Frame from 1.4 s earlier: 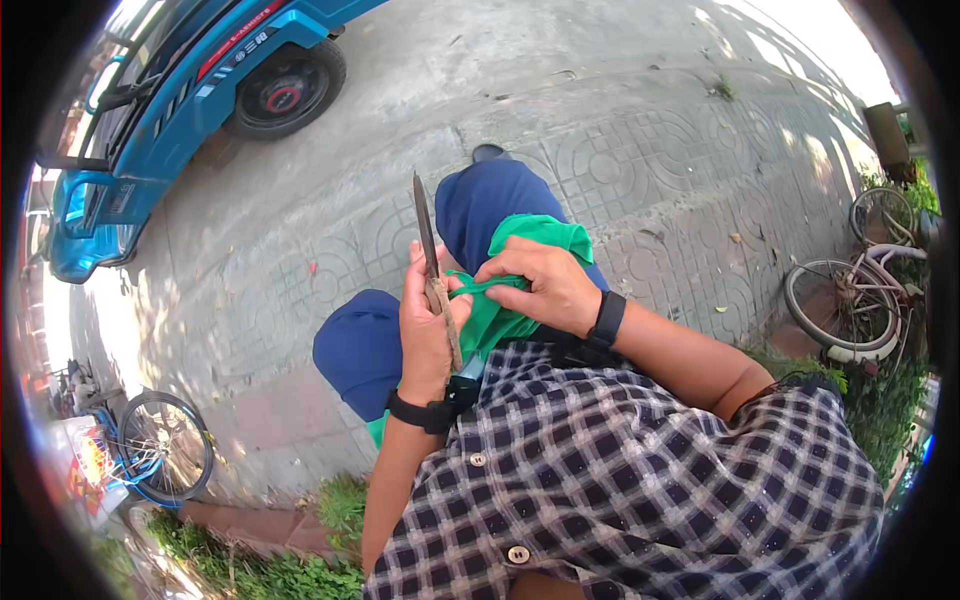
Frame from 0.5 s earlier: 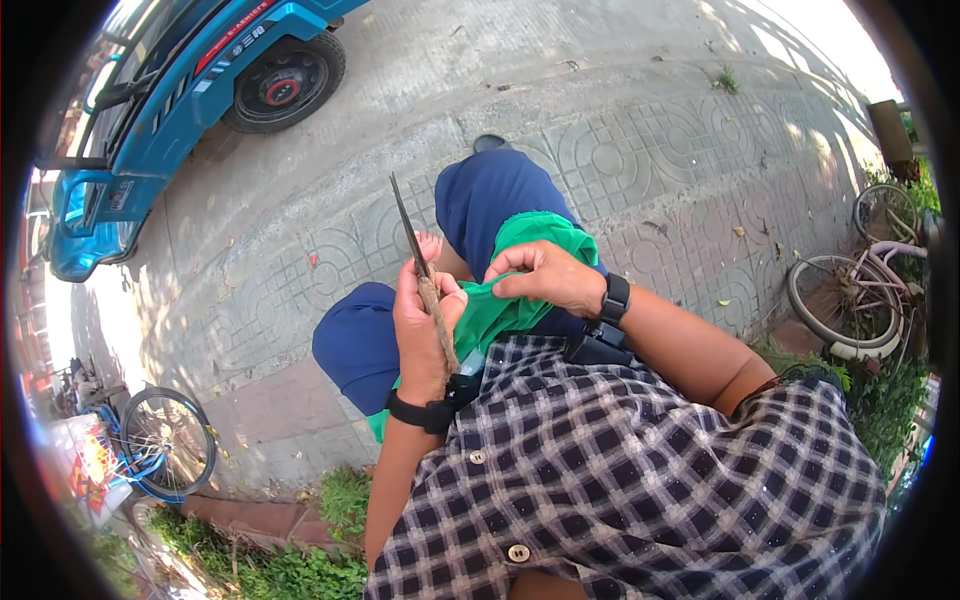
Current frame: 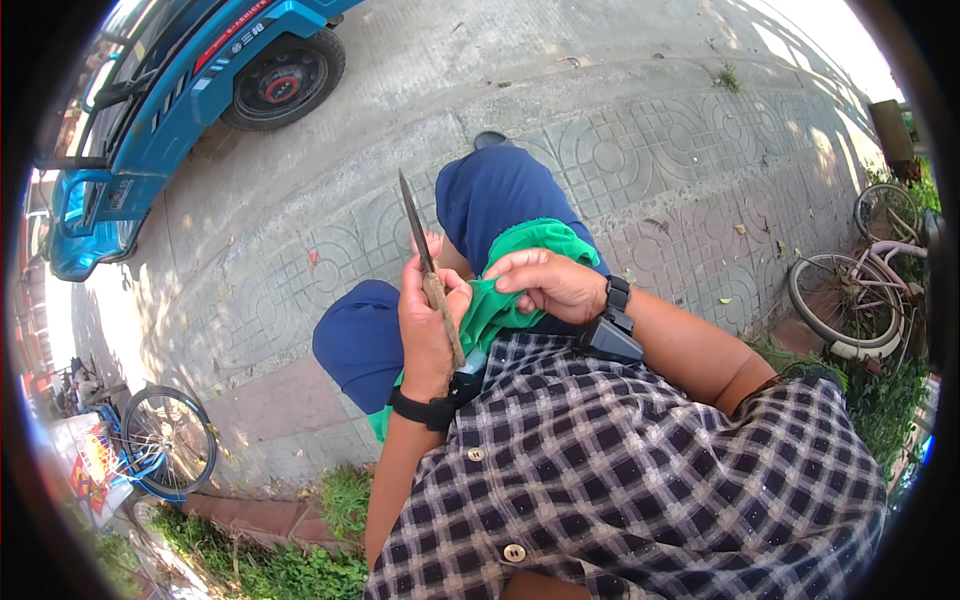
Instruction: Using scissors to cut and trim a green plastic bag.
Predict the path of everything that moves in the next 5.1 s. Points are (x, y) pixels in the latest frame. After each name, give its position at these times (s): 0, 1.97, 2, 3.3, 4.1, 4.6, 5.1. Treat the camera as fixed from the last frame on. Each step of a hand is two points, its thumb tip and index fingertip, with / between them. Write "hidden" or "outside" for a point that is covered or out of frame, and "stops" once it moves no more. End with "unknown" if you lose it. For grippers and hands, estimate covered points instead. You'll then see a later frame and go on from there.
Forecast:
large metal scissors with wrapped handles: (429, 273) (429, 269) (431, 269) (411, 295) (461, 350) stops
left hand: (468, 287)/(443, 248) (461, 277)/(438, 239) (461, 276)/(438, 237) (443, 296)/(420, 276) (494, 364)/(458, 323) stops

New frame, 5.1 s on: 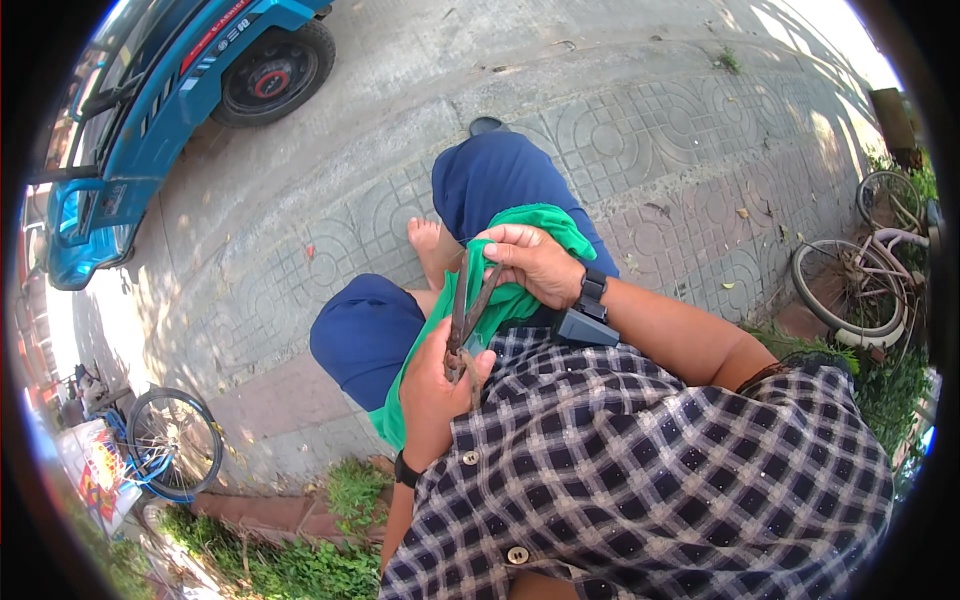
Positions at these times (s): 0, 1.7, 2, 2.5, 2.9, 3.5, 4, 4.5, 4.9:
large metal scissors with wrapped handles: (456, 348) (462, 346) (463, 346) (463, 346) (440, 333) (460, 347) (462, 336) (419, 327) (459, 341)
left hand: (492, 356)/(454, 319) (496, 356)/(456, 316) (499, 357)/(460, 316) (497, 355)/(460, 315) (483, 338)/(436, 306) (496, 356)/(459, 318) (498, 344)/(457, 308) (457, 324)/(409, 304) (496, 354)/(460, 317)

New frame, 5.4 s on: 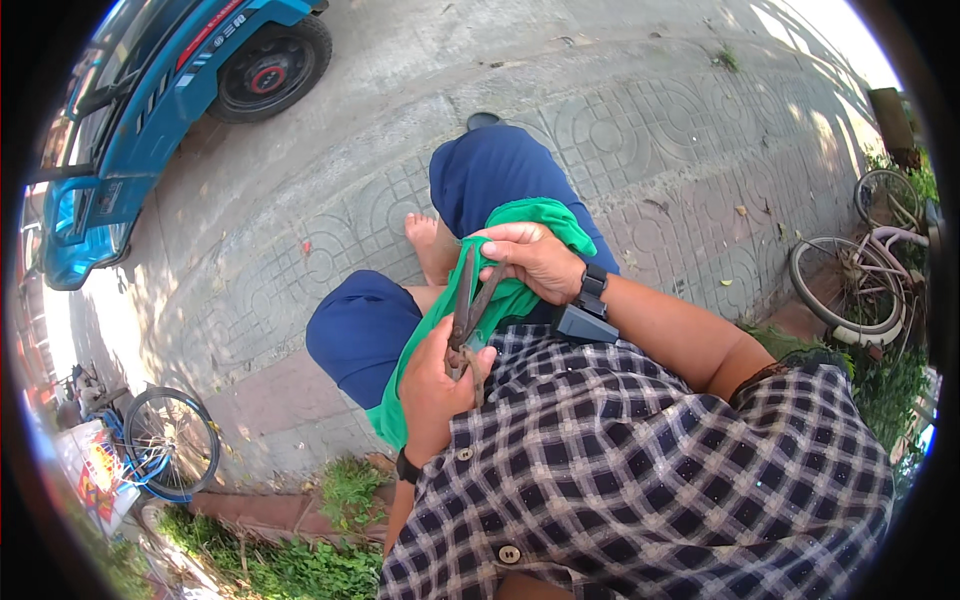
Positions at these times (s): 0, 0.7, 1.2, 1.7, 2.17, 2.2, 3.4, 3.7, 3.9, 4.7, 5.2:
large metal scissors with wrapped handles: (458, 340) (457, 333) (458, 325) (319, 333) (449, 349) (449, 349) (436, 342) (442, 348) (445, 347) (439, 338) (448, 346)
green fabric bag: (495, 306) (495, 304) (495, 304) (460, 315) (488, 309) (488, 310) (479, 309) (480, 309) (483, 308) (478, 308) (488, 307)
left hand: (491, 354)/(458, 318) (484, 346)/(449, 307) (486, 341)/(444, 305) (357, 333)/(344, 301) (480, 360)/(448, 327) (481, 360)/(448, 327) (468, 346)/(432, 315) (468, 355)/(433, 323) (472, 357)/(439, 326) (466, 341)/(433, 311) (480, 355)/(447, 326)
right hand: (488, 245)/(471, 242) (488, 246)/(470, 242) (485, 249)/(469, 247) (473, 290)/(459, 287) (475, 253)/(464, 254) (475, 252)/(464, 254) (473, 256)/(458, 256) stops

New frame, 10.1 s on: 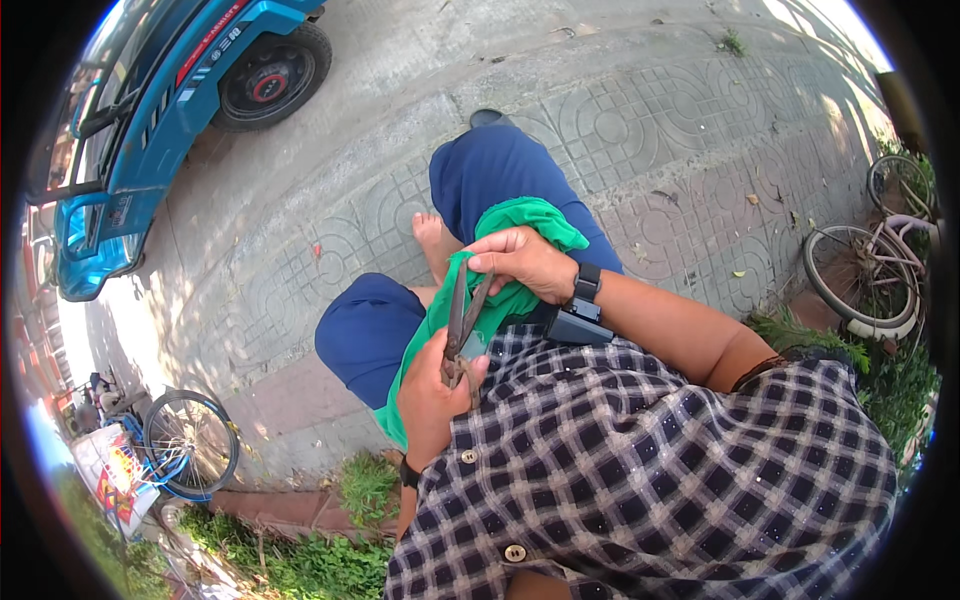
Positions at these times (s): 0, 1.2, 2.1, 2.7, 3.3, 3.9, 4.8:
large metal scissors with wrapped handles: (453, 352) (443, 347) (439, 340) (445, 351) (447, 351) (453, 322) (437, 327)
left hand: (483, 361)/(447, 331) (478, 351)/(432, 321) (472, 342)/(429, 317) (471, 357)/(436, 329) (457, 370)/(435, 329) (461, 348)/(440, 297) (454, 347)/(422, 294)

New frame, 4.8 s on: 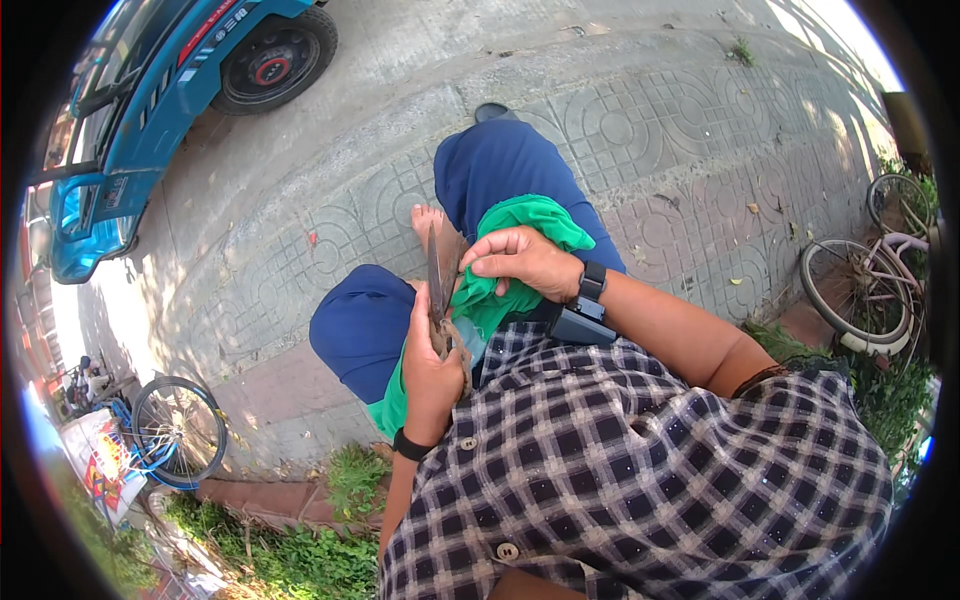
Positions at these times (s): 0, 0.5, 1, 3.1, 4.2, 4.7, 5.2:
large metal scissors with wrapped handles: (438, 321) (451, 320) (454, 320) (420, 282) (440, 283) (452, 252) (459, 241)
green fabric bag: (480, 303) (485, 306) (485, 307) (457, 271) (411, 261) (412, 256) (407, 254)
left hand: (454, 341)/(424, 287) (464, 342)/(437, 288) (462, 347)/(437, 287) (448, 299)/(410, 252) (452, 305)/(462, 260) (472, 272)/(476, 230) (476, 257)/(476, 211)
right hand: (476, 268)/(464, 268) (477, 271)/(464, 273) (476, 274)/(467, 277) (469, 234)/(459, 232) (436, 165)/(433, 176) (445, 167)/(440, 173) (452, 170)/(439, 174)

